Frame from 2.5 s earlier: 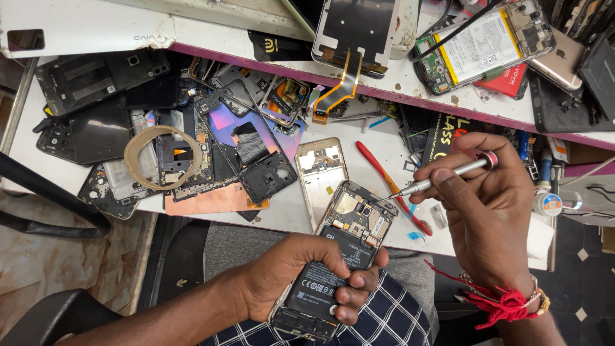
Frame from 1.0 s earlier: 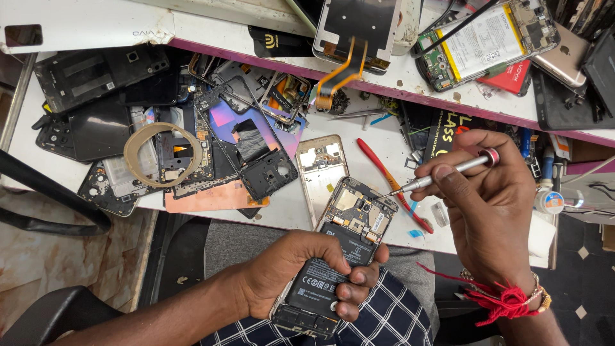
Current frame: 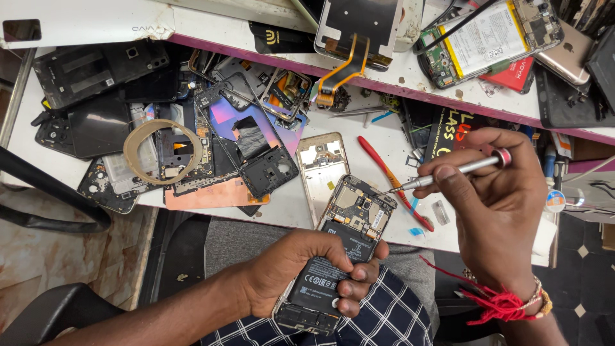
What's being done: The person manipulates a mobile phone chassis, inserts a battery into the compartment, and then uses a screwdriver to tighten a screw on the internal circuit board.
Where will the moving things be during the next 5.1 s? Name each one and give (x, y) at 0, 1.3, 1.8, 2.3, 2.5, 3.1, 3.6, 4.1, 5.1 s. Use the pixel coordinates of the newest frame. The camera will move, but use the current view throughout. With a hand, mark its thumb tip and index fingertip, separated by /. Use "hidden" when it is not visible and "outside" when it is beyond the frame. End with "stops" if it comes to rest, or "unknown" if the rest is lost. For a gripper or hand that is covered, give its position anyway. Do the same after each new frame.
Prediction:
opened phone chassis with black battery: (335, 255) (331, 254) (330, 252) (330, 253) (331, 246) (284, 179) (287, 180) (290, 183) (316, 220)
silver precision screwdriver with red cap: (446, 174) (445, 214) (445, 214) (444, 217) (448, 208) (389, 175) (367, 171) (366, 170) (420, 159)
left hand: (346, 264)/(383, 256) (351, 261)/(374, 248) (349, 260)/(373, 248) (348, 260)/(374, 249) (343, 251)/(371, 240) (296, 173)/(328, 164) (301, 176)/(327, 169) (304, 180)/(329, 173) (326, 221)/(355, 212)
right hand: (445, 166)/(469, 137) (409, 222)/(446, 202) (406, 205)/(443, 192) (401, 211)/(436, 199) (413, 198)/(454, 189) (383, 176)/(395, 170) (366, 170)/(372, 166) (364, 168)/(371, 166) (435, 153)/(437, 149)

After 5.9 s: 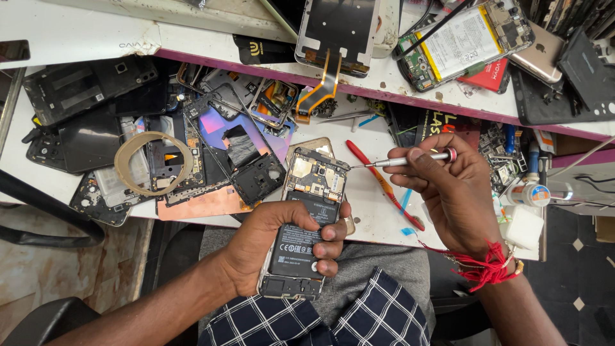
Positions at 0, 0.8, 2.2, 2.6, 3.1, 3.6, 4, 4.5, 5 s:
opened phone chassis with black battery: (304, 224) (296, 211) (272, 184) (298, 218) stops
silver precision screwdriver with red cap: (404, 161) (404, 157) (382, 163) (398, 155) stops
left hand: (312, 224)/(343, 214) (300, 209)/(335, 198) (286, 180)/(308, 172) (305, 216)/(338, 207) stops
right hand: (418, 153)/(418, 151) (417, 150)/(418, 147) (388, 161)/(390, 154) (417, 152)/(416, 144) stops

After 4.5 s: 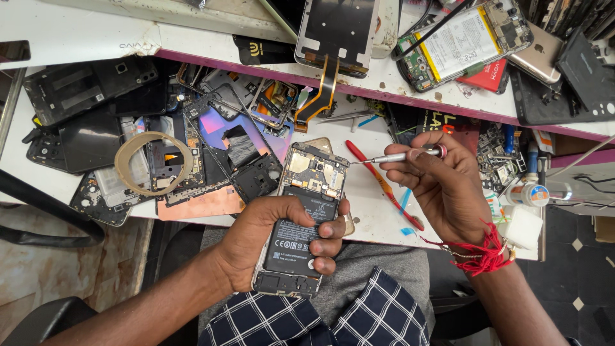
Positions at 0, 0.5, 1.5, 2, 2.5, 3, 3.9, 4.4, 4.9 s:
opened phone chassis with black battery: (301, 220) (301, 220) (300, 224) (304, 228) (303, 229) (303, 230) (326, 266) (343, 308) (345, 294)
silver precision screwdriver with red cap: (398, 157) (397, 156) (401, 182) (411, 184) (413, 184) (411, 182) (476, 246) (501, 296) (498, 288)
left hand: (307, 220)/(341, 211) (306, 218)/(340, 210) (310, 231)/(339, 214) (312, 236)/(344, 222) (312, 238)/(344, 225) (311, 235)/(344, 225) (305, 323)/(369, 295) (338, 337)/(368, 286) (330, 333)/(377, 304)
right hand: (417, 153)/(415, 144) (416, 152)/(415, 144) (387, 188)/(412, 171) (395, 191)/(414, 170) (396, 189)/(421, 164) (400, 191)/(427, 171) (409, 268)/(406, 227) (421, 309)/(435, 288) (426, 294)/(435, 278)

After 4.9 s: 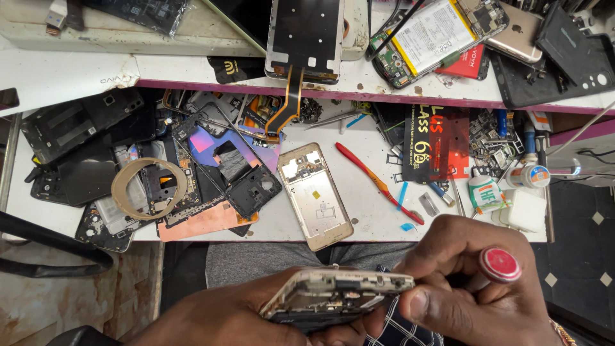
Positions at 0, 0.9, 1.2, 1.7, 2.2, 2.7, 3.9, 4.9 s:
opened phone chassis with black battery: (327, 302) (226, 187) (229, 187) (237, 191) (245, 197) (246, 197) (293, 242) (297, 250)
silver precision screwdriver with red cap: (480, 281) (376, 180) (362, 180) (322, 188) (338, 181) (323, 189) (377, 166) (371, 170)
left hand: (306, 345)/(360, 309) (233, 183)/(263, 162) (242, 181)/(261, 164) (251, 183)/(268, 172) (260, 188)/(270, 179) (264, 193)/(271, 186) (300, 250)/(334, 237) (306, 256)/(337, 243)
right hand: (409, 293)/(418, 276) (363, 183)/(378, 173) (353, 185)/(359, 177) (324, 194)/(326, 189) (341, 181)/(344, 175) (326, 191)/(327, 185) (397, 160)/(397, 156) (385, 168)/(387, 161)

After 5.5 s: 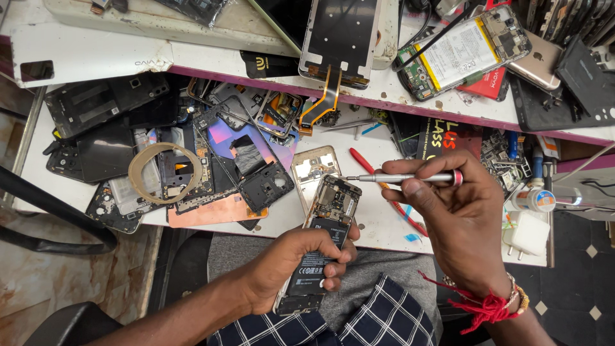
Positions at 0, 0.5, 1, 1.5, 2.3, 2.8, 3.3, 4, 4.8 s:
opened phone chassis with black battery: (317, 246) (321, 245) (321, 244) (319, 244) (322, 219) (330, 228) (334, 227) (342, 244) (337, 239)
silver precision screwdriver with red cap: (402, 178) (402, 179) (406, 175) (409, 180) (414, 216) (445, 227) (446, 255) (471, 272) (459, 258)
left hand: (335, 252)/(356, 238) (334, 253)/(362, 240) (334, 253)/(362, 239) (338, 251)/(360, 237) (337, 242)/(342, 224) (342, 271)/(353, 233) (341, 268)/(347, 227) (349, 277)/(351, 225) (349, 280)/(363, 244)
right hand: (410, 183)/(418, 175) (417, 183)/(426, 175) (421, 180)/(429, 170) (417, 187)/(428, 178) (412, 225)/(434, 206) (441, 226)/(491, 209) (453, 251)/(489, 237) (486, 270)/(472, 236) (460, 253)/(454, 239)

